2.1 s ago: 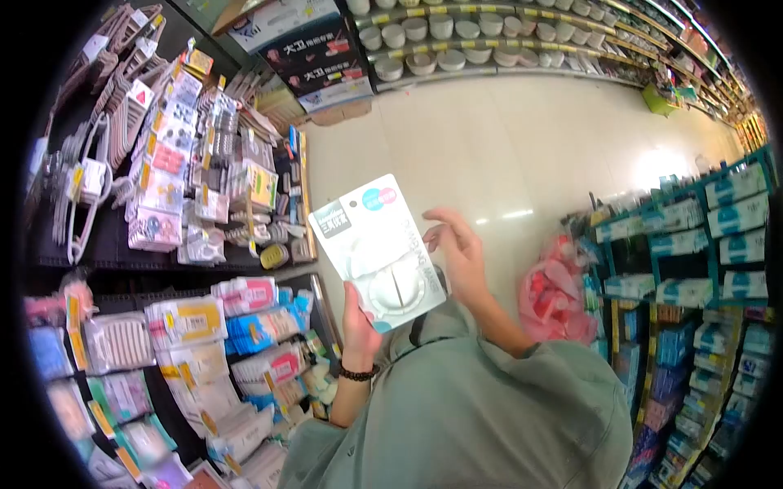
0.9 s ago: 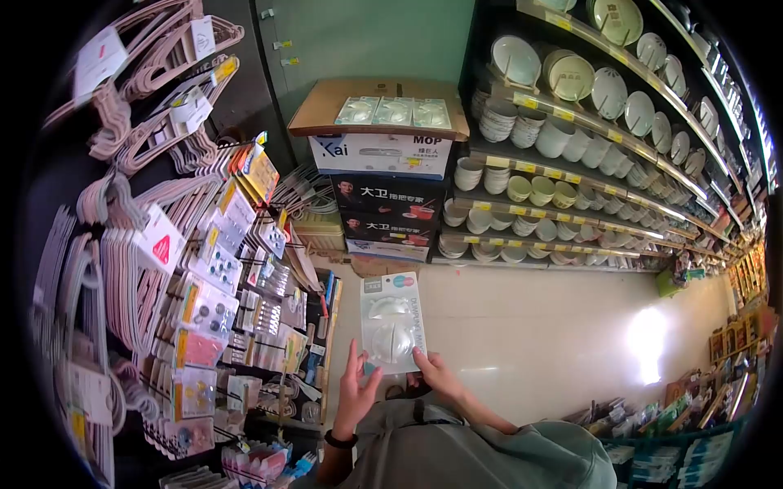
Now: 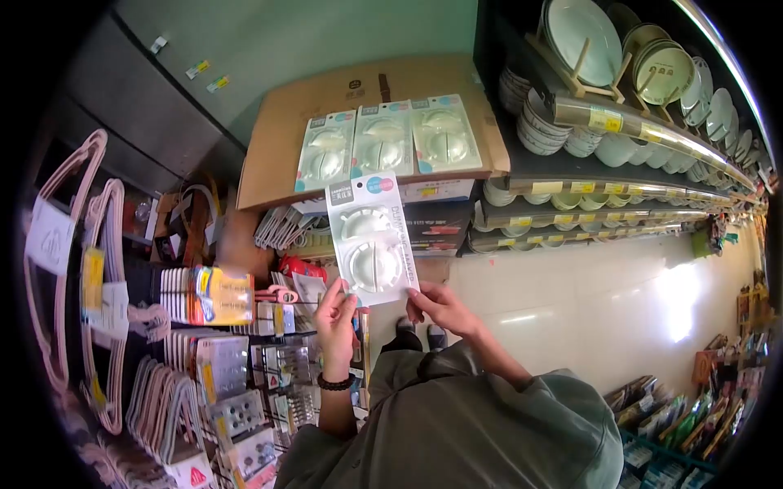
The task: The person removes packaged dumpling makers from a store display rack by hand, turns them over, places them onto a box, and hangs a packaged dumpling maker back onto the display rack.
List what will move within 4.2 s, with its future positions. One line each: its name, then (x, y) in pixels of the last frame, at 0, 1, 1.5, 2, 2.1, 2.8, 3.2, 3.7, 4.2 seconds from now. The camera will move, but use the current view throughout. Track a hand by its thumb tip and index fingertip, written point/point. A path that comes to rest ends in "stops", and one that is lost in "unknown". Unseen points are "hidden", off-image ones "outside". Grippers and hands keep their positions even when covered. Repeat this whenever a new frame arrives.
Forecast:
packaged white dumpling maker: (371, 241) (356, 145) (356, 145) hidden hidden hidden hidden hidden hidden
left hand: (353, 296)/(342, 277) (308, 157)/(307, 149) (517, 340)/(559, 263) outside/(632, 480) outside unknown
right hand: (411, 290)/(409, 307) (371, 174)/(367, 191) (488, 309)/(492, 271) (575, 485)/(588, 452) outside/(582, 474) outside unknown

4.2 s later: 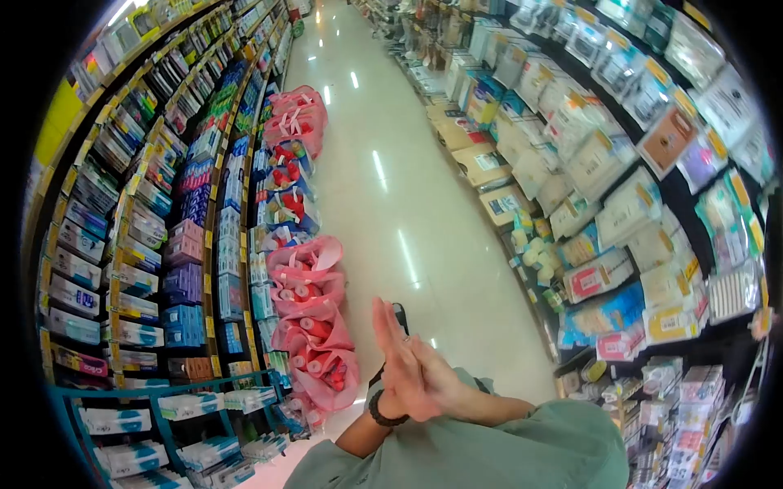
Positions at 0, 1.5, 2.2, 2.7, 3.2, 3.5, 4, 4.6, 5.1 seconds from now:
left hand: (427, 383)/(385, 338) (336, 24)/(317, 18) (349, 5)/(344, 4) outside (401, 3)/outside (404, 1)/(408, 5) outside outside outside
right hand: (411, 348)/(384, 353) (341, 37)/(328, 48) (350, 17)/(343, 22) (363, 9)/(357, 13) (399, 7)/(395, 4) outside outside outside outside

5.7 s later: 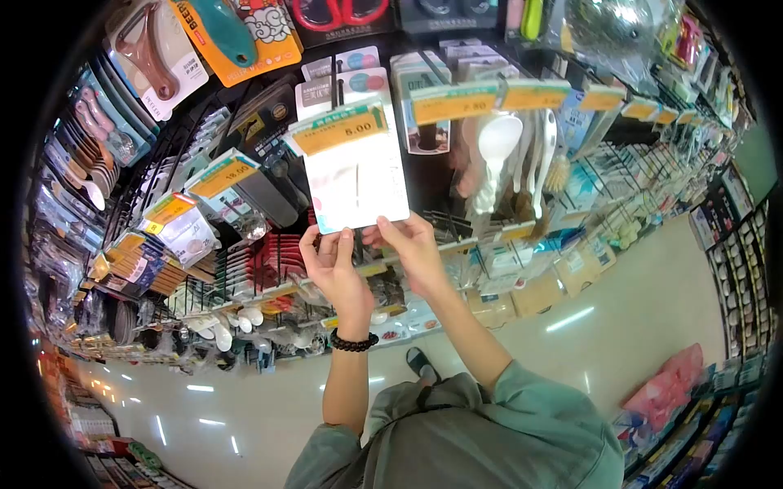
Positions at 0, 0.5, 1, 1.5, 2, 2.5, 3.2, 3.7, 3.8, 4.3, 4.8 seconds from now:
packaged white dumpling maker: (355, 159) (377, 181) (365, 171) (356, 149) (357, 130) (358, 127) (430, 247) (669, 292) (680, 306) (703, 347) (732, 306)
left hand: (346, 232)/(323, 224) (356, 248)/(332, 239) (359, 238)/(336, 232) (364, 229)/(340, 222) (362, 199)/(343, 194) (365, 193)/(356, 182) (416, 286)/(405, 276) (577, 305)/(577, 293) (600, 309)/(599, 299) (654, 329)/(656, 323) (696, 298)/(697, 298)
right hand: (380, 220)/(372, 219) (401, 230)/(391, 231) (394, 228)/(385, 227) (393, 218)/(384, 215) (385, 194)/(379, 190) (404, 183)/(396, 186) (461, 283)/(447, 269) (680, 315)/(671, 294) (684, 324)/(678, 310) (700, 359)/(699, 354) (726, 327)/(726, 327)

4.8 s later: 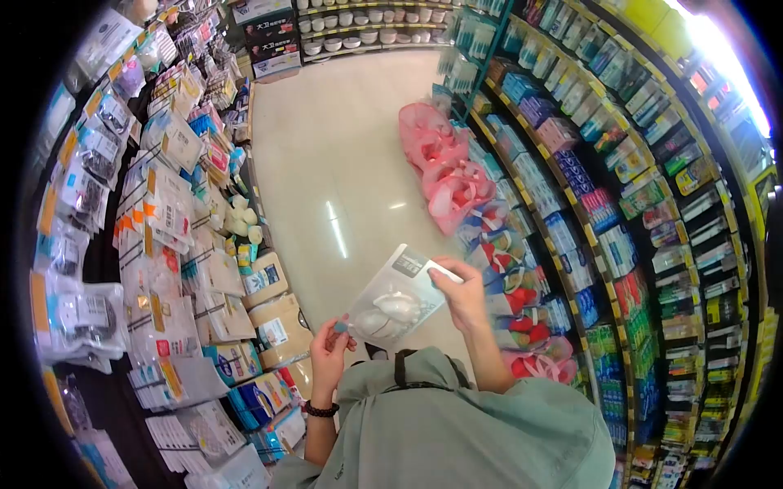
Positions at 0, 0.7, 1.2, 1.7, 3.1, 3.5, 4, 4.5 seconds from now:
packaged white dumpling maker: (398, 300) (391, 148) (345, 96) (304, 70) (305, 20) (290, 3) outside outside
left hand: (346, 334)/(344, 318) (352, 145)/(350, 145) (314, 93)/(312, 94) (275, 60)/(273, 60) (289, 13)/(289, 12) (275, 2)/(274, 2) outside outside
right hand: (432, 272)/(429, 267) (429, 121)/(426, 121) (372, 70)/(369, 73) (327, 55)/(323, 58) (321, 11)/(319, 14) outside outside outside

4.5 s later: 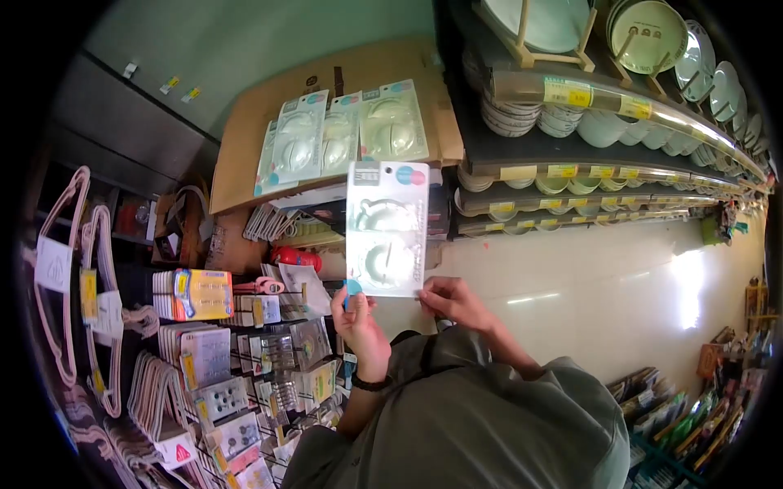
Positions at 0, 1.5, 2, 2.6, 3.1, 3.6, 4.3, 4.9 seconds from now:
packaged white dumpling maker: (387, 230) (362, 125) (362, 125) hidden hidden hidden hidden hidden
left hand: (359, 295)/(349, 286) (296, 175)/(287, 152) (383, 252)/(397, 232) outside outside outside outside outside
right hand: (422, 294)/(423, 304) (381, 154)/(389, 147) (445, 281)/(468, 262) outside outside outside outside outside

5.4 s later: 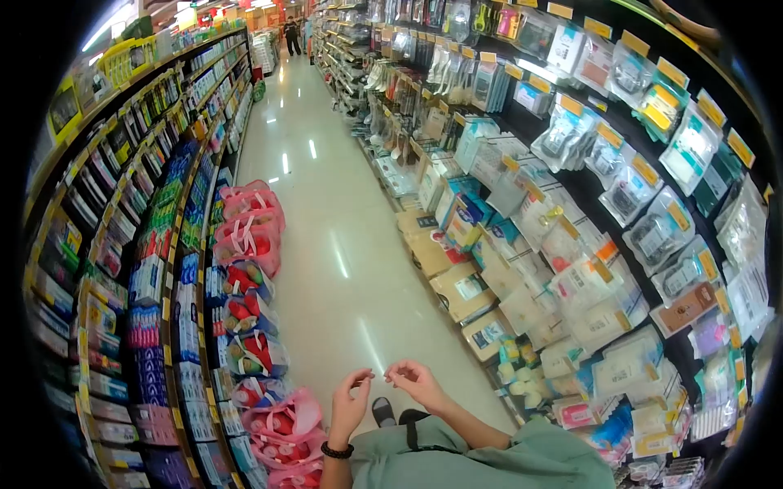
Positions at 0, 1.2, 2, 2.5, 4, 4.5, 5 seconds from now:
left hand: (368, 380)/(370, 372) (357, 184)/(357, 175) (348, 111)/(349, 107) (373, 97)/(376, 94) (446, 51)/(439, 41) (439, 49)/(434, 39) (435, 50)/(428, 39)
right hand: (392, 376)/(390, 375) (357, 180)/(356, 182) (360, 107)/(356, 108) (391, 83)/(390, 82) (441, 65)/(441, 66) (434, 62)/(435, 61) (427, 62)/(427, 60)

